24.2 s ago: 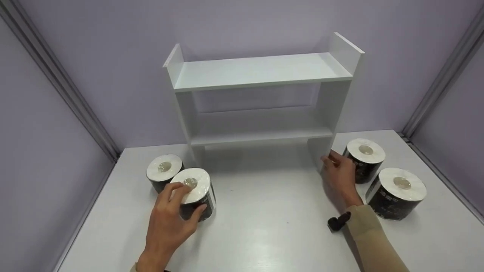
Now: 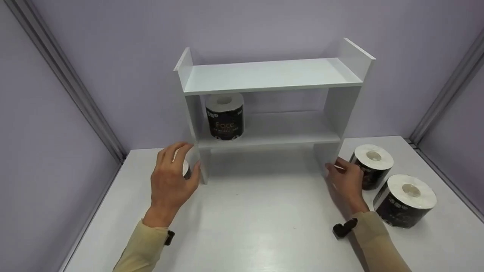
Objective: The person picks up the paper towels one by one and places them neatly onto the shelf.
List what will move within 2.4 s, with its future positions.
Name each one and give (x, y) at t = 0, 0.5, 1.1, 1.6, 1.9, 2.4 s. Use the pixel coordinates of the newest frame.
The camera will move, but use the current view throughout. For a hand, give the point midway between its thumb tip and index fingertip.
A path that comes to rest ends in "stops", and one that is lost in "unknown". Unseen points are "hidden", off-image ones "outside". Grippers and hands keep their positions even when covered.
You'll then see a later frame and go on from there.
left hand: (196, 153) (191, 156) (183, 163) (182, 169) (179, 170) (176, 173)
right hand: (327, 159) (329, 159) (328, 159) (328, 158) (332, 151) (335, 147)

